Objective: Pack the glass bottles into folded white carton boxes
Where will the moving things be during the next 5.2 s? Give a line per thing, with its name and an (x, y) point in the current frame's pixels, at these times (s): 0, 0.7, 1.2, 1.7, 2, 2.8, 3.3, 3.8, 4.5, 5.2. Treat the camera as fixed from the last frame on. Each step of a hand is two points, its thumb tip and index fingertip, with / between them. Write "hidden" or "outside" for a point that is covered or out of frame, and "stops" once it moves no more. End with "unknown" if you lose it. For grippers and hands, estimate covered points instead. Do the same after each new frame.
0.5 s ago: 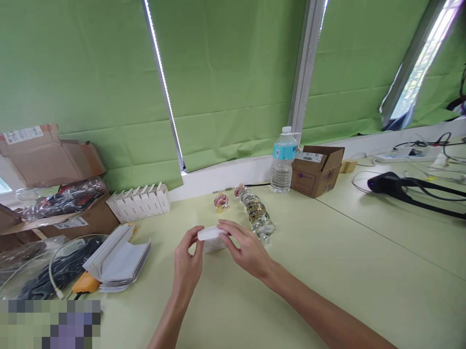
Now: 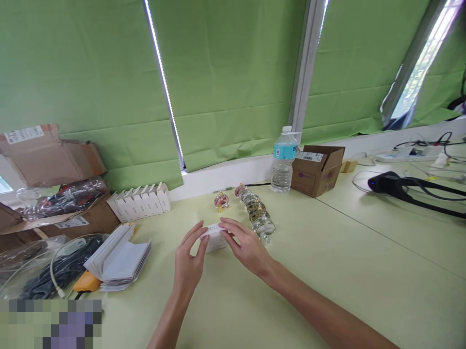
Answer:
white carton box with green picture: (213, 238) (212, 236) (211, 236) (209, 240) (210, 239) (203, 231) (192, 207) (190, 199) (187, 191) (187, 191)
left hand: (207, 239)/(209, 230) (208, 243)/(209, 228) (203, 238)/(204, 233) (210, 250)/(206, 229) (206, 246)/(203, 233) (193, 239)/(191, 234) (188, 237)/(191, 240) stops
right hand: (226, 234)/(217, 225) (226, 236)/(217, 224) (222, 244)/(220, 219) (218, 255)/(215, 243) (224, 244)/(224, 244) (209, 240)/(208, 222) (194, 213)/(197, 201) unknown

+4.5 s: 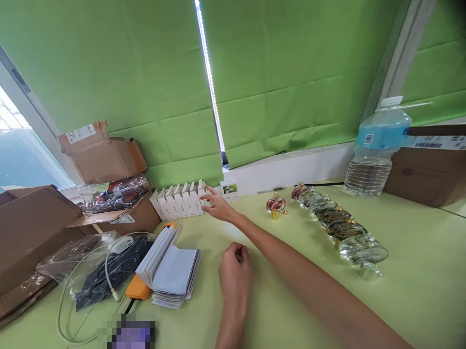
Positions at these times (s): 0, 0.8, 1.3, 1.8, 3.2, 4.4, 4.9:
white carton box with printed text: (205, 197) (212, 198) (217, 202) (250, 223) (279, 250) stops
left hand: (244, 250)/(249, 254) (244, 250)/(250, 253) (242, 248)/(247, 252) (256, 253)/(247, 239) (271, 272)/(255, 243) (160, 266)/(158, 260) (163, 271)/(164, 265)
right hand: (204, 209)/(201, 201) (209, 212)/(203, 208) (213, 214)/(210, 215) (241, 244)/(238, 247) (299, 270)/(288, 252) unknown

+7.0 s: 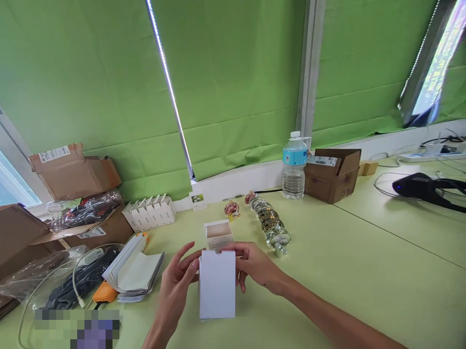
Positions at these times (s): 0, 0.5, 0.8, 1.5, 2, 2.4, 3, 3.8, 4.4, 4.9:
white carton box with printed text: (218, 236) (218, 236) (218, 236) (218, 236) (218, 236) (215, 240) (215, 242) (224, 248) (224, 246) (222, 244)
white folded cardboard insert: (218, 283) (211, 296) (211, 300) (220, 278) (224, 271) (235, 252) (239, 245) (223, 218) (219, 222) (217, 228)
left hand: (198, 259)/(195, 244) (182, 255)/(207, 254) (182, 255)/(204, 256) (191, 257)/(206, 262) (206, 265)/(210, 259) (212, 243)/(211, 228) (216, 245)/(216, 234) (216, 244)/(209, 232) (214, 243)/(210, 237) (213, 244)/(203, 228)
right hand: (226, 260)/(219, 258) (227, 253)/(221, 266) (231, 303)/(214, 267) (225, 279)/(223, 272) (229, 273)/(227, 261) (242, 249)/(238, 245) (245, 241)/(239, 235) (233, 216)/(229, 210) (228, 212)/(222, 201) (225, 218)/(220, 218)

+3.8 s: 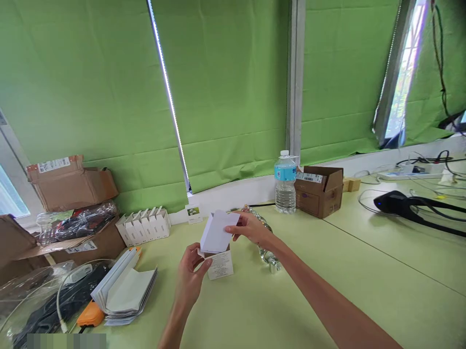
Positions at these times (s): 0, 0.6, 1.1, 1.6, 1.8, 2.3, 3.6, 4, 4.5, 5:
white carton box with printed text: (218, 263) (219, 261) (217, 259) (209, 256) (198, 253) (196, 250) (192, 248) stops
white folded cardboard insert: (218, 232) (214, 236) (212, 242) (205, 240) (195, 238) (192, 235) stops
round pink glass bottle: (227, 223) (227, 223) (227, 223) (227, 223) (227, 223) (227, 223) (226, 230) (228, 248) (225, 267) (224, 269)
left hand: (211, 259)/(205, 247) (209, 258)/(205, 251) (208, 259)/(199, 242) (209, 269)/(206, 256) (199, 266)/(196, 255) (194, 266)/(190, 251) (183, 254)/(181, 248) (188, 256)/(190, 250) (221, 274)/(217, 262) (220, 278)/(221, 271)
right hand: (228, 230)/(224, 224) (223, 226)/(217, 215) (220, 232)/(215, 232) (228, 224)/(224, 227) (227, 227)/(224, 230) (225, 255)/(226, 257) (223, 237)/(230, 222) (224, 258)/(231, 238) (221, 285)/(231, 251) (238, 290)/(231, 272)

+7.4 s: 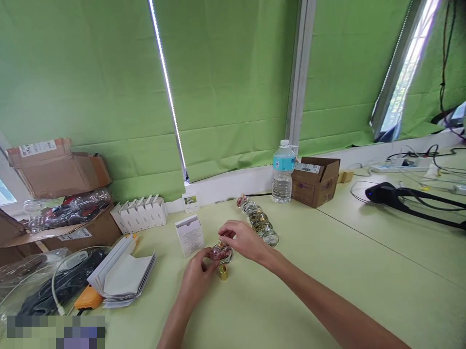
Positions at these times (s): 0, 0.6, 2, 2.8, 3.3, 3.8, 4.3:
gold bottle cap: (223, 272) (223, 272) (223, 272) (223, 272) (217, 266) (223, 234) (223, 237)
right hand: (222, 237)/(219, 238) (220, 242)/(218, 248) (219, 245)/(219, 252) (216, 262)/(221, 265) (219, 270)/(215, 268) (223, 238)/(221, 234) (221, 240)/(219, 244)

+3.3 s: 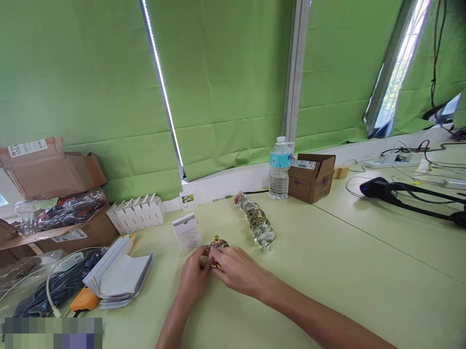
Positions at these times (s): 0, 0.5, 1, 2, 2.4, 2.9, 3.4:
white carton box with printed text: (187, 234) (187, 234) (187, 234) (187, 234) (187, 234) (192, 232) (201, 240)
round pink glass bottle: (217, 247) (219, 251) (218, 251) (220, 251) (220, 251) (219, 252) (224, 233)
gold bottle cap: (216, 264) (221, 231) (220, 234) (219, 239) (219, 240) (219, 239) (229, 224)
left hand: (211, 262)/(216, 253) (215, 260)/(218, 251) (215, 260)/(218, 251) (215, 260)/(219, 255) (187, 241)/(183, 240) (190, 244)/(182, 233) (198, 248)/(188, 226)
right hand: (217, 267)/(213, 265) (221, 236)/(219, 232) (219, 238)/(216, 241) (217, 248)/(216, 232) (217, 253)/(224, 251) (219, 253)/(225, 249) (223, 232)/(233, 234)

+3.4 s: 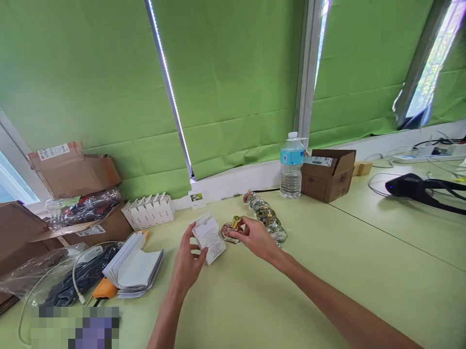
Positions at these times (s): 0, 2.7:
white carton box with printed text: (209, 238) (221, 241)
left hand: (206, 247)/(196, 224) (214, 250)/(206, 225)
right hand: (230, 231)/(241, 233) (219, 237)/(230, 249)

